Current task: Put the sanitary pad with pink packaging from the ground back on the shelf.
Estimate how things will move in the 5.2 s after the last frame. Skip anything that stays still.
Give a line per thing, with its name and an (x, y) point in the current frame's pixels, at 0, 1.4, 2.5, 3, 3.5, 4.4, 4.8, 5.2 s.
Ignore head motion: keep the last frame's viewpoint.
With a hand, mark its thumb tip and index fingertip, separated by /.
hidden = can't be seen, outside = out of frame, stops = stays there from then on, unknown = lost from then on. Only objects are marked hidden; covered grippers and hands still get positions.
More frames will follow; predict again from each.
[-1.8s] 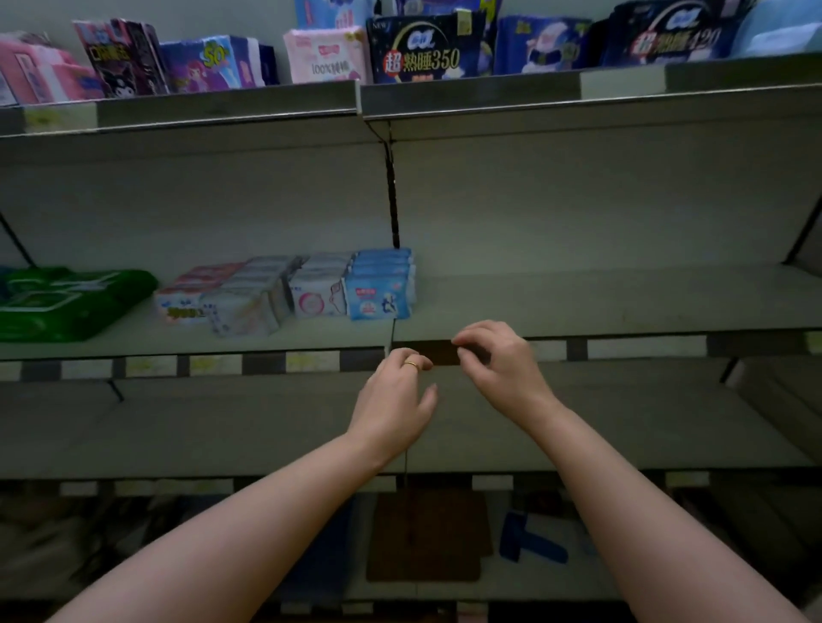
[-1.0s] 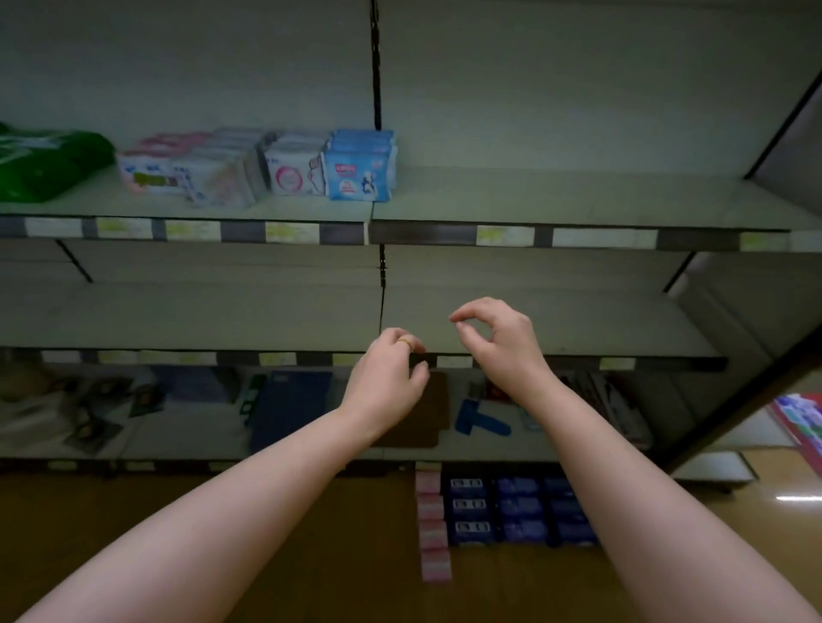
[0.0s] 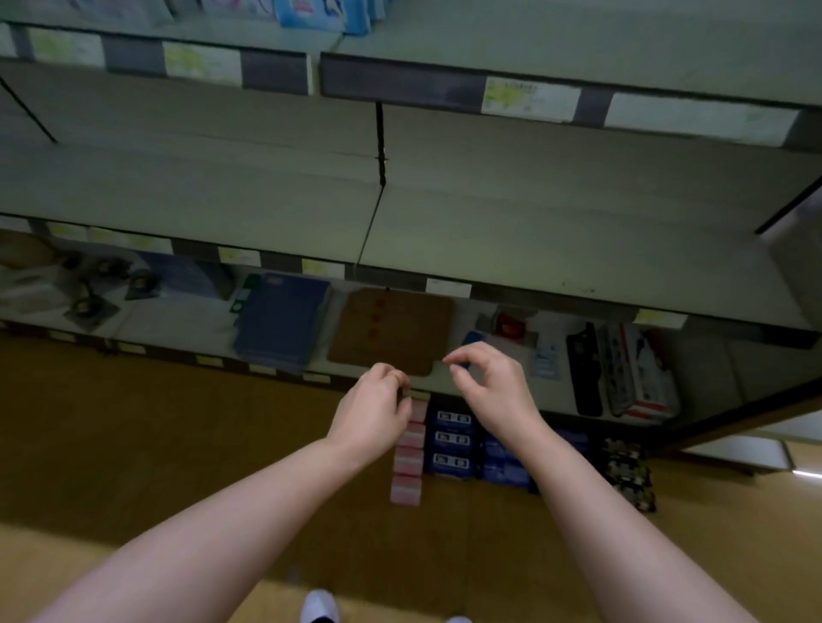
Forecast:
pink sanitary pad pack: (406, 491) (406, 491) (402, 496) (397, 494) (389, 476) (375, 427) (368, 381) (258, 245)
pink sanitary pad pack: (408, 462) (408, 462) (401, 462) (405, 460) (409, 430) (409, 400) (416, 345) (390, 196)
left hand: (414, 387)/(414, 368) (400, 494)/(401, 470) (393, 500)/(403, 471) (389, 499)/(399, 468) (389, 466)/(398, 435) (375, 434)/(384, 406) (375, 386)/(389, 353) (308, 275)/(336, 226)
right hand: (450, 361)/(438, 357) (416, 449)/(414, 443) (410, 467)/(409, 446) (403, 468)/(409, 454) (411, 432)/(411, 420) (418, 398)/(423, 383) (425, 352)/(433, 326) (414, 222)/(421, 182)

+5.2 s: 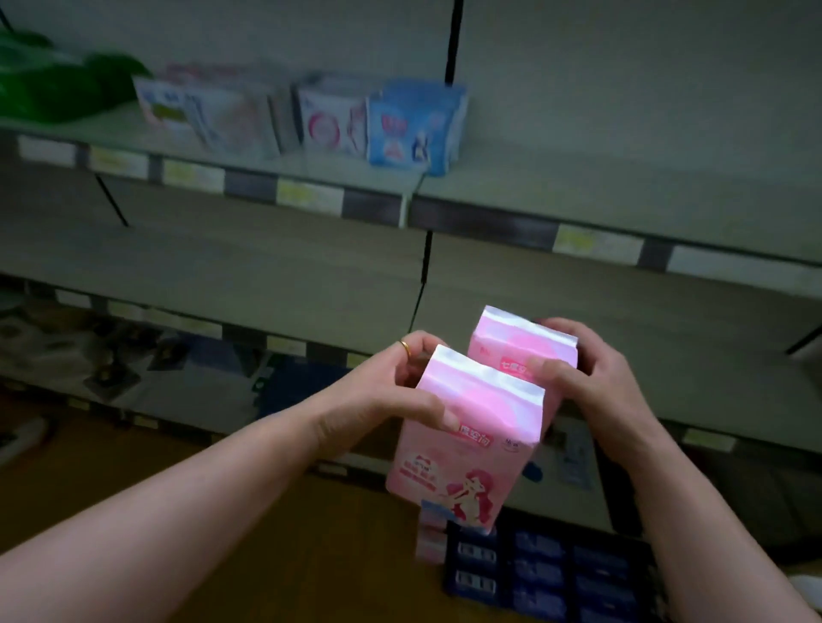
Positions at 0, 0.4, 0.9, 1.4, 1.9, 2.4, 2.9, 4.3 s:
pink sanitary pad pack: (466, 439) (459, 278) (524, 92) (506, 123) (492, 124) (478, 159) (484, 152) (481, 134)
pink sanitary pad pack: (520, 349) (543, 141) (559, 11) (512, 92) (494, 105) (494, 92) (493, 92) (494, 83)
left hand: (442, 425)/(452, 365) (420, 273)/(451, 179) (508, 95)/(506, 36) (495, 129)/(501, 88) (491, 116)/(504, 72) (455, 94)/(448, 82) (452, 107)/(451, 92) (453, 106)/(450, 96)
right hand: (532, 368)/(526, 323) (556, 155)/(569, 95) (566, 25)/outside (517, 111)/(522, 81) (490, 99)/(504, 65) (454, 108)/(483, 88) (469, 92)/(486, 83) (486, 147)/(479, 80)

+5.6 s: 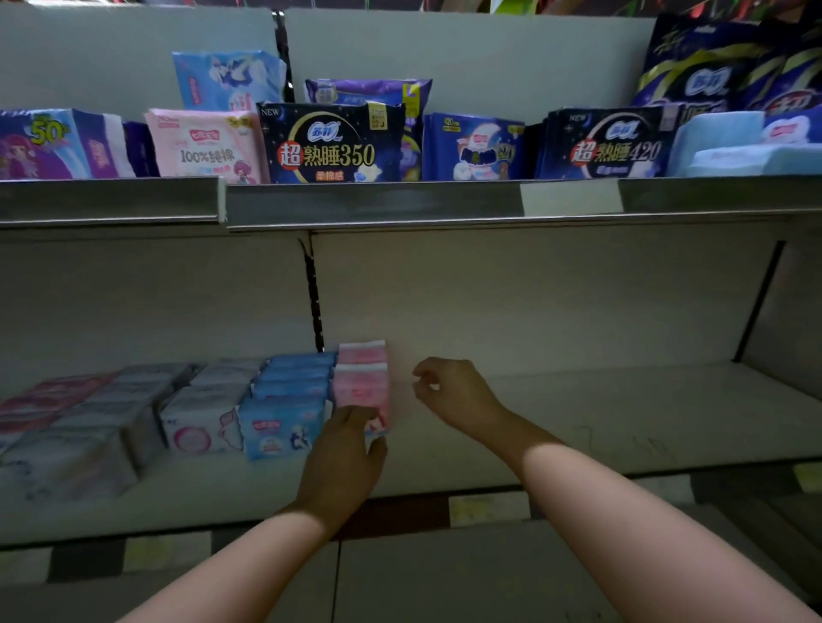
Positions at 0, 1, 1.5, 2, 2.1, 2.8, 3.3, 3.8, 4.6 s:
left hand: (382, 427)/(379, 400) outside/(425, 607) outside outside outside outside outside outside outside
right hand: (418, 382)/(412, 371) (469, 578)/(455, 568) outside outside outside outside outside outside outside

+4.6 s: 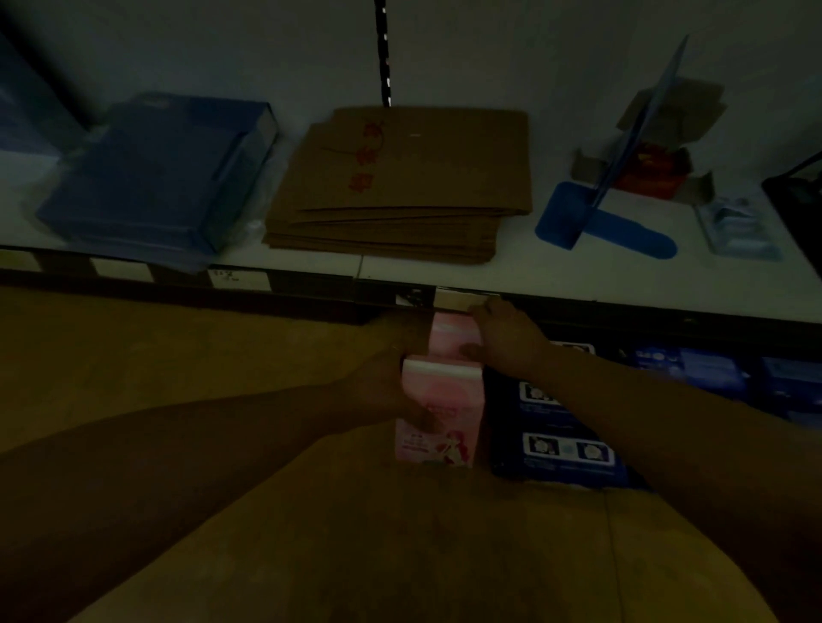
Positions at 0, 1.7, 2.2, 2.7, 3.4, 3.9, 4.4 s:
pink sanitary pad pack: (441, 411) (456, 332) hidden hidden hidden hidden hidden
pink sanitary pad pack: (453, 337) (482, 255) hidden hidden hidden hidden hidden
left hand: (436, 424)/(429, 361) (442, 367)/(436, 278) unknown
right hand: (464, 344)/(473, 311) (488, 271)/(500, 239) unknown

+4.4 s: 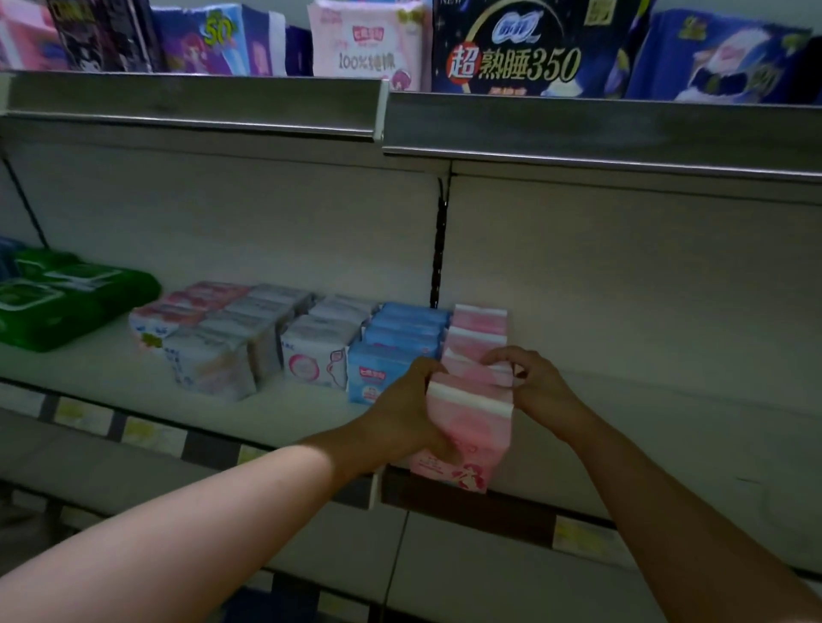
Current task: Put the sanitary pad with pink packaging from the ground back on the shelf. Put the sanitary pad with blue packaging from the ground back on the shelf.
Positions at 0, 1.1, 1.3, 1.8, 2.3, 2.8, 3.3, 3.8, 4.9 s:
left hand: (461, 456)/(454, 382) (467, 433)/(456, 371) (464, 448)/(456, 380) (461, 458)/(451, 363) (474, 414)/(460, 353) (576, 502)/(560, 423) outside outside outside
right hand: (500, 398)/(482, 367) (481, 389)/(479, 356) (476, 406)/(476, 360) (479, 401)/(480, 355) (495, 373)/(486, 362) (589, 420)/(577, 417) outside outside outside

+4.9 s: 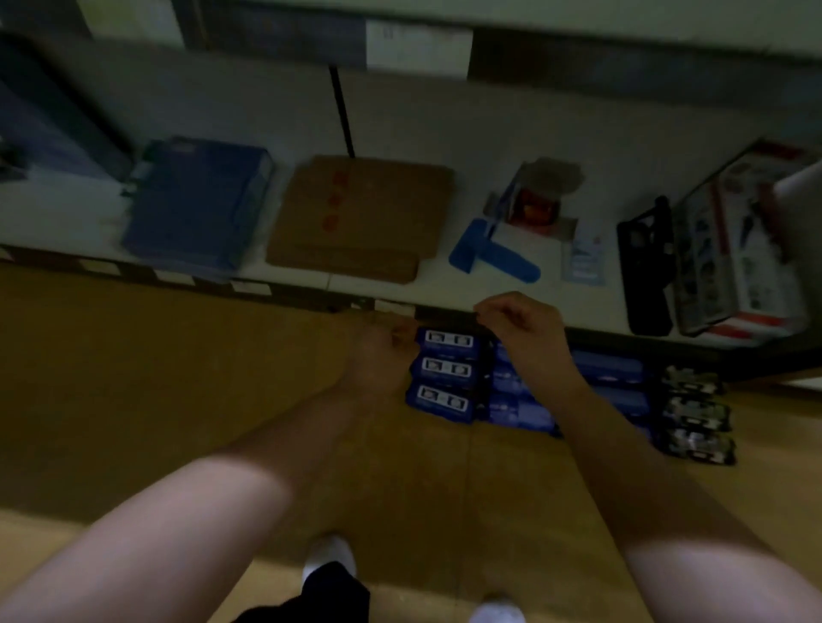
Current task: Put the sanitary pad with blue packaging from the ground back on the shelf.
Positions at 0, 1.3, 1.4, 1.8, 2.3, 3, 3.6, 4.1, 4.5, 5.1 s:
dark blue sanitary pad pack: (442, 402) (434, 407) (434, 411) (449, 382) (466, 354) hidden hidden hidden hidden hidden
left hand: (412, 341)/(419, 348) (413, 400)/(410, 374) (410, 406)/(406, 372) (428, 400)/(428, 360) (433, 368)/(435, 346) unknown
right hand: (482, 312)/(472, 309) (445, 418)/(443, 387) (443, 421)/(443, 394) (466, 383)/(460, 354) (492, 344)/(508, 309) unknown

